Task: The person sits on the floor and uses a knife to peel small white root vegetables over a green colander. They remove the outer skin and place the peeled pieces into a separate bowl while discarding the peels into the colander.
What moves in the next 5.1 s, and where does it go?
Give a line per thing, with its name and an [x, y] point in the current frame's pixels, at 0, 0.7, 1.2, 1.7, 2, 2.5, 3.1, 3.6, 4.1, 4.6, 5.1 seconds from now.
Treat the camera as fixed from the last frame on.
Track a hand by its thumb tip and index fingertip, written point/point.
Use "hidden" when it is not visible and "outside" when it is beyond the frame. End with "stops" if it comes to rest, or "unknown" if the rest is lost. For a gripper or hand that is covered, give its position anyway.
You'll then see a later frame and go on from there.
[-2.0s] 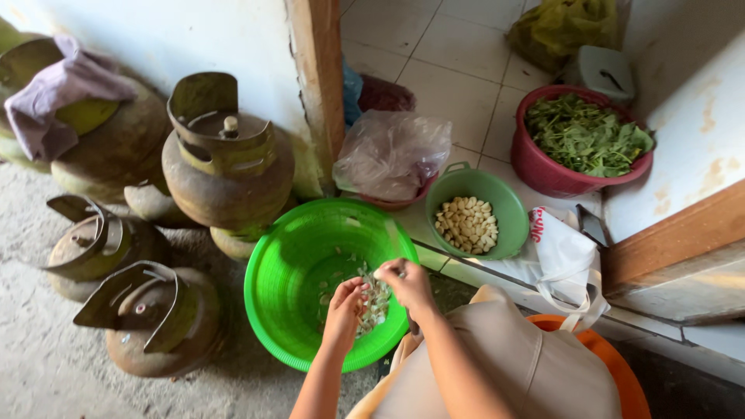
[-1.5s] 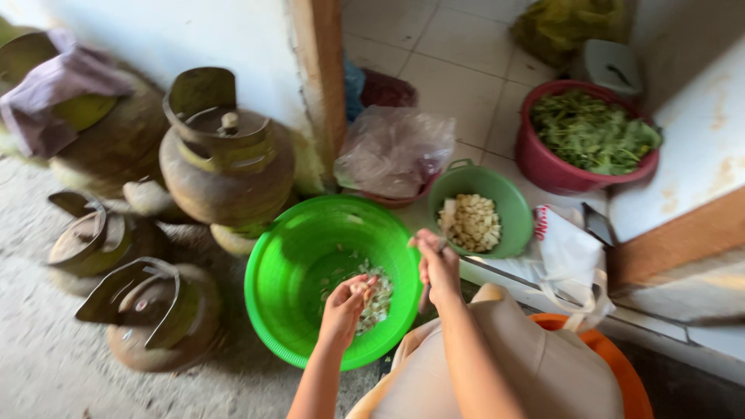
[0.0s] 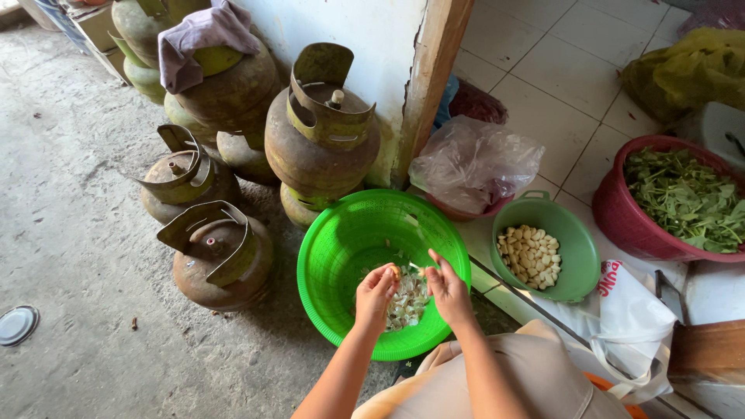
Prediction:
small dark-handled knife: [433, 263] [396, 275] [401, 269] [405, 267] [424, 261] [452, 256] [406, 275] [429, 256] [436, 279] stops
garlic clove: [395, 272] [391, 272] [398, 271] [410, 276] [419, 271] [412, 279] [399, 266] [403, 270] [411, 277] [414, 277] [417, 281]
left hand: [388, 270]/[393, 266] [392, 269]/[396, 265] [399, 269]/[404, 266] [409, 274]/[416, 273] [409, 268]/[418, 265] [408, 279]/[413, 267] [398, 271]/[400, 264] [399, 273]/[402, 261] [412, 280]/[411, 271] [410, 278]/[412, 268] [413, 278]/[414, 282]
right hand: [428, 273]/[428, 255] [403, 285]/[401, 271] [407, 280]/[405, 274] [414, 278]/[417, 279] [431, 271]/[427, 276] [453, 260]/[445, 263] [415, 285]/[410, 262] [435, 269]/[427, 257] [418, 277]/[417, 282] [417, 280]/[418, 281] [424, 288]/[421, 285]

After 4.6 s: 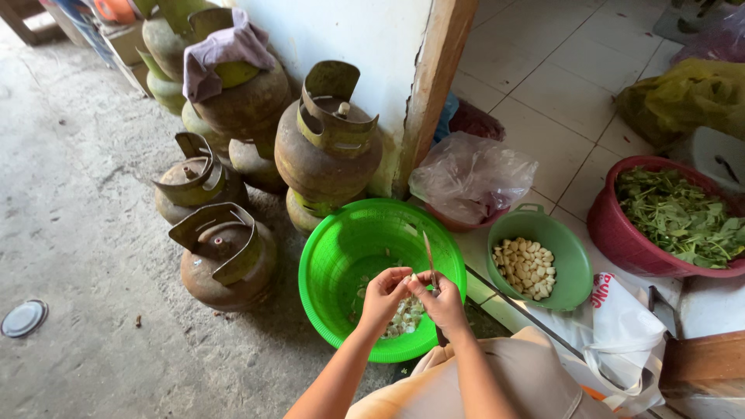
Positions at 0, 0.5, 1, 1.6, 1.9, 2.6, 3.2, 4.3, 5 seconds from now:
small dark-handled knife: [434, 282] [434, 279] [435, 279] [422, 281] [429, 279] [430, 275] [464, 305] [412, 280] [426, 293]
left hand: [408, 280]/[410, 271] [411, 279]/[412, 283] [406, 277]/[408, 283] [404, 275]/[406, 283] [403, 273]/[407, 284] [400, 273]/[404, 281] [398, 284]/[411, 288] [410, 283]/[405, 278] [417, 277]/[414, 272]
right hand: [414, 281]/[415, 282] [420, 288]/[418, 285] [415, 290]/[420, 289] [414, 287]/[412, 282] [416, 285]/[411, 280] [414, 286]/[416, 279] [470, 269]/[472, 270] [416, 289]/[407, 279] [426, 283]/[417, 280]

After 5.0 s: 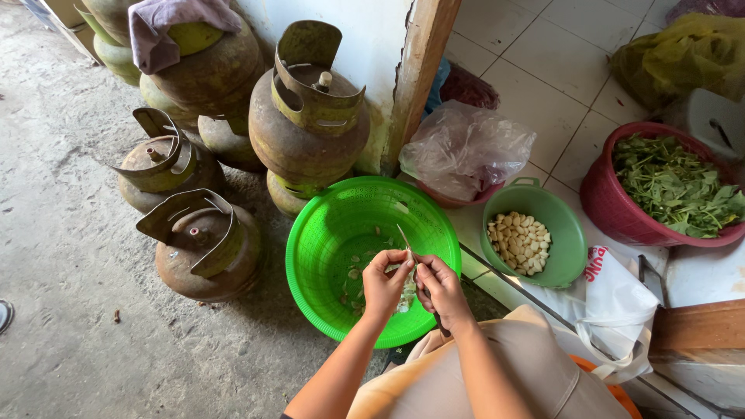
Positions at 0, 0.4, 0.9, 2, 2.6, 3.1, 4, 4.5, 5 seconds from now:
small dark-handled knife: [420, 277] [421, 272] [419, 275] [416, 276] [416, 275] [433, 265] [436, 259] [488, 270] [631, 392]
garlic clove: [409, 258] [407, 253] [404, 256] [403, 262] [399, 260] [401, 264] [395, 267] [515, 229] hidden
left hand: [411, 261]/[407, 255] [401, 259]/[402, 248] [402, 260]/[400, 251] [403, 268]/[403, 254] [398, 264]/[397, 254] [393, 262]/[403, 255] [385, 263]/[393, 268] [424, 262]/[429, 264] [495, 280]/[500, 285]
right hand: [421, 267]/[411, 263] [423, 263]/[412, 260] [421, 265]/[410, 262] [418, 267]/[408, 263] [417, 266]/[409, 259] [436, 255]/[427, 257] [419, 264]/[421, 254] [476, 250]/[476, 253] [617, 363]/[613, 375]

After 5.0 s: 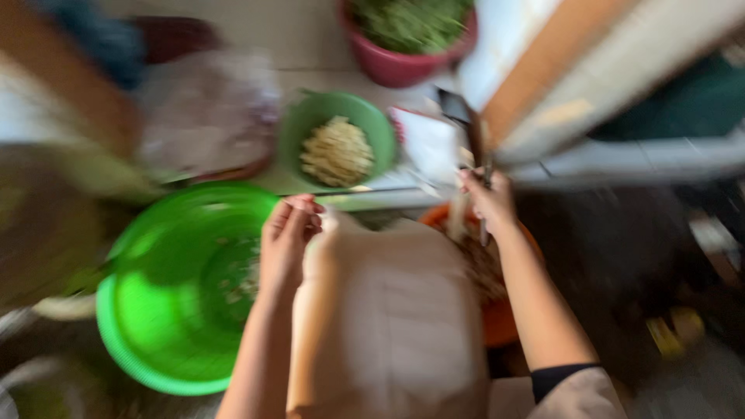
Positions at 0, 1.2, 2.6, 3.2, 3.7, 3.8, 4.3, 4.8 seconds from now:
small dark-handled knife: [485, 192] hidden [533, 163] [195, 263] [209, 252] [211, 250] [251, 227] [265, 226]
unpeeled garlic bulb: hidden [435, 263] [516, 167] [210, 281] [211, 276] [211, 276] [215, 273] [255, 273]
left hand: [300, 205]/[311, 203] [424, 201]/[434, 196] [389, 211]/[407, 194] [173, 273]/[189, 255] [181, 269]/[200, 267] [187, 265]/[203, 267] [182, 259]/[208, 261] [228, 248]/[230, 238]
right hand: [464, 177]/[468, 188] [432, 261]/[437, 256] [496, 172]/[530, 155] [204, 306]/[186, 268] [215, 287]/[218, 274] [221, 282]/[224, 270] [236, 238]/[231, 237] [241, 242]/[238, 234]

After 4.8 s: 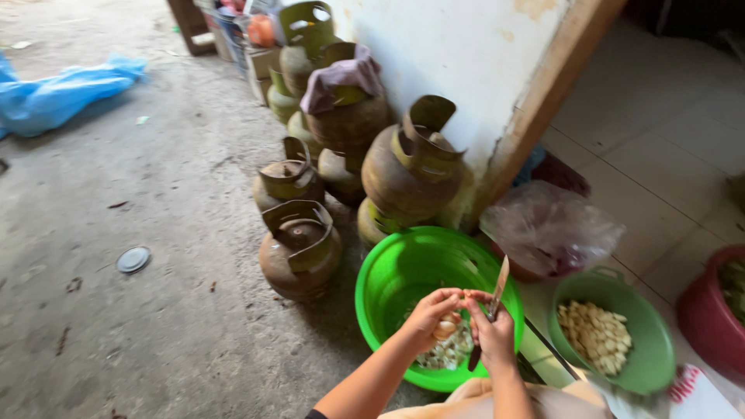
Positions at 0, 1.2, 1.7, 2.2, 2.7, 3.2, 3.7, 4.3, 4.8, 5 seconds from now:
small dark-handled knife: [491, 312] [449, 297] [460, 306] [481, 299] [456, 301] [469, 309] [468, 308] [465, 306] [477, 308] [465, 306]
unpeeled garlic bulb: [446, 326] [428, 319] [433, 322] [436, 321] [437, 316] [444, 313] [442, 311] [437, 312] stops
garlic clove: hidden [442, 299] [453, 301] [454, 300] [450, 294] [459, 289] [457, 284] [452, 287] stops
left hand: [455, 296]/[458, 293] [440, 295]/[436, 299] [447, 299]/[448, 302] [454, 302]/[460, 294] [452, 298]/[451, 294] [458, 290]/[462, 287] [452, 287]/[460, 283] [447, 285]/[453, 284] [451, 289]/[454, 291] [452, 291]/[454, 291]
right hand: [469, 302]/[470, 297] [452, 305]/[450, 293] [463, 304]/[460, 309] [483, 297]/[477, 297] [460, 305]/[455, 293] [471, 301]/[462, 292] [471, 299]/[462, 289] [468, 301]/[458, 291] [478, 296]/[469, 288] [468, 300]/[461, 286]

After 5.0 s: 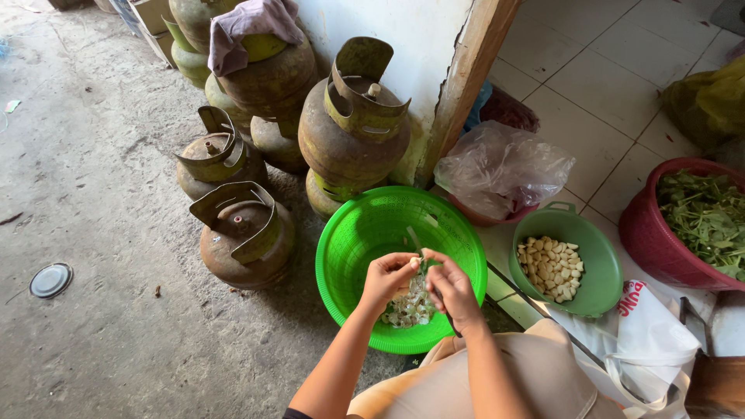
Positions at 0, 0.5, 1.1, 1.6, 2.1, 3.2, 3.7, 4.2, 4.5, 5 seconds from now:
small dark-handled knife: [431, 276] [432, 268] [454, 260] [450, 270] [523, 305] [432, 271] [434, 272] [447, 279] [423, 268] [417, 270]
unpeeled garlic bulb: [400, 290] [414, 285] [415, 291] [408, 291] [431, 294] hidden hidden [412, 298] [407, 290] [392, 289]
garlic clove: [416, 262] [423, 262] [426, 264] [423, 267] [527, 266] hidden hidden hidden hidden hidden
left hand: [415, 262]/[418, 260] [423, 263]/[423, 265] [423, 261]/[427, 267] [419, 263]/[417, 271] [436, 262]/[446, 273] [418, 263]/[422, 269] [419, 264]/[421, 278] [421, 273]/[434, 270] [417, 264]/[419, 267] [406, 266]/[406, 272]
right hand: [433, 269]/[424, 255] [435, 272]/[425, 265] [457, 274]/[450, 270] [434, 281]/[437, 273] [522, 269]/[532, 271] [413, 288]/[420, 288] [423, 286]/[424, 287] [437, 271]/[439, 267] [438, 272]/[433, 255] [421, 279]/[422, 262]

